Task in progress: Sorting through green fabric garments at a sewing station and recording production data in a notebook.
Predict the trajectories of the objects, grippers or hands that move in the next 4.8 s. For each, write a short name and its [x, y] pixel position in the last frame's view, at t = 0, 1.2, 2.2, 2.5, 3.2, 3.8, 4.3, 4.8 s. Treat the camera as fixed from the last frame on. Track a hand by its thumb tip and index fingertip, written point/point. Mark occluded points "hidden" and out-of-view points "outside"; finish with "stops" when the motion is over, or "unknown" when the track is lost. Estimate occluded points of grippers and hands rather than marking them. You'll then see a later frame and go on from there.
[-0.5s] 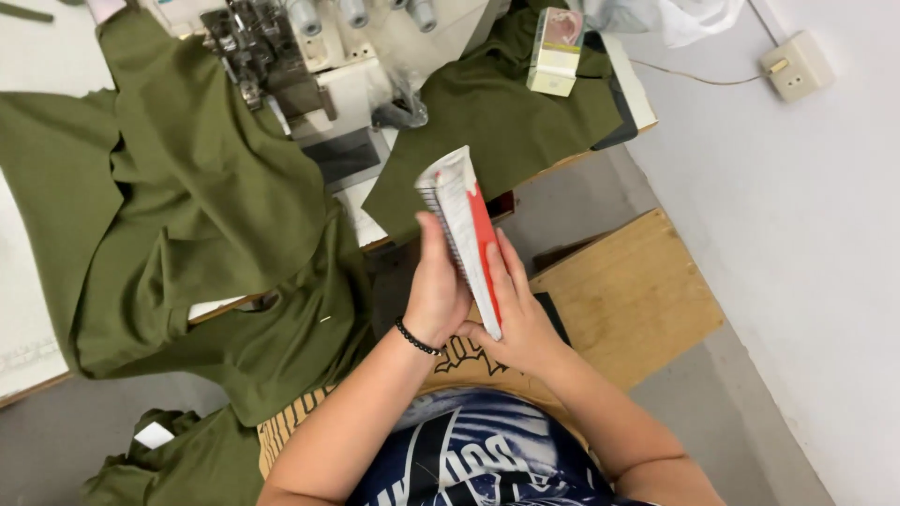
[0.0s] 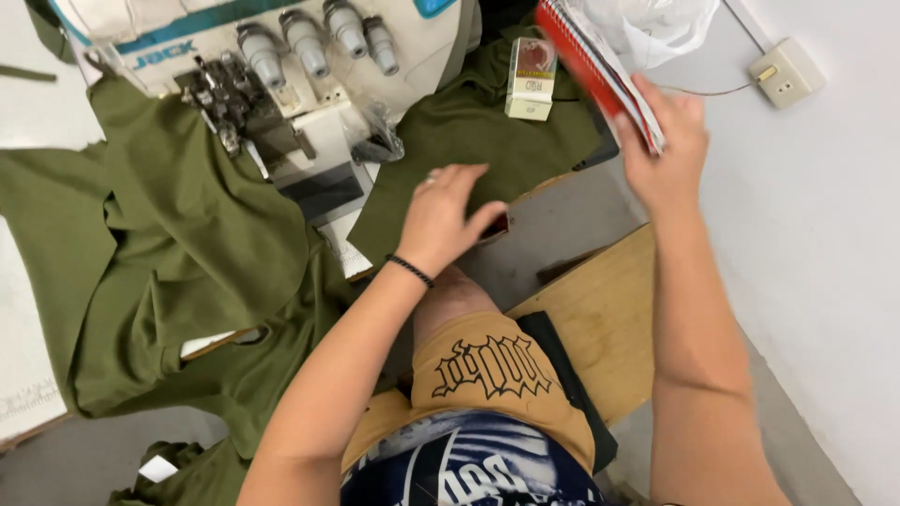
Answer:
red spiral notebook: [602, 70] [571, 12] [531, 17] stops
cigarette pack: [532, 79] [532, 79] [541, 104] [531, 104] [533, 43] hidden hidden hidden
left hand: [508, 208]/[491, 166] outside outside outside outside [485, 217]/[476, 203] outside [218, 265]/[217, 262]
right hand: [617, 119]/[635, 84] [635, 49]/[602, 19] [547, 115]/[577, 64] [521, 148]/[546, 93] [552, 46]/[557, 13] [530, 51]/[545, 10] [307, 312]/[290, 275] [295, 343]/[264, 275]

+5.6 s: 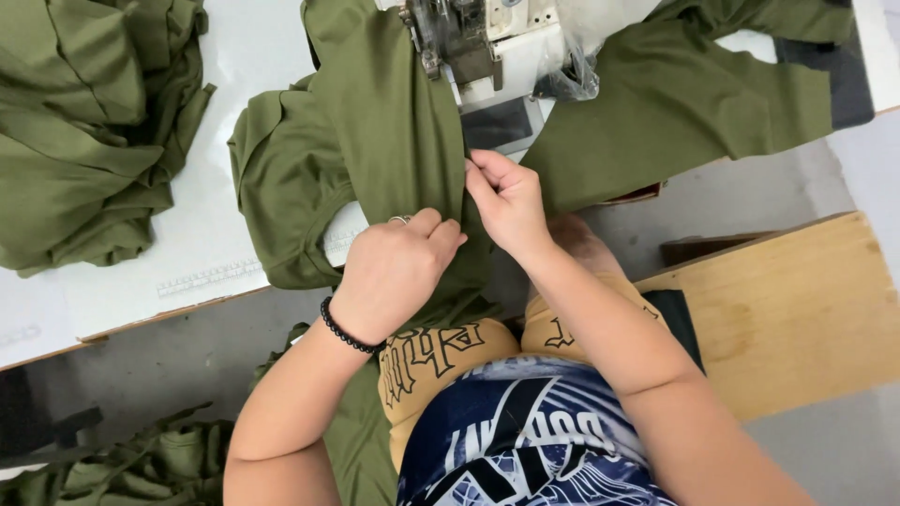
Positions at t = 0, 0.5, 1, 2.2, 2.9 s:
olive green garment: [377, 155] [367, 137] [388, 181] [381, 174] [379, 179]
left hand: [453, 230]/[445, 238] [453, 188]/[439, 205] [445, 135]/[393, 104] [430, 226]/[442, 209] [446, 269]/[460, 268]
right hand: [468, 167]/[453, 168] [454, 161]/[452, 147] [377, 436]/[381, 425] [464, 166]/[454, 167] [456, 175]/[442, 143]

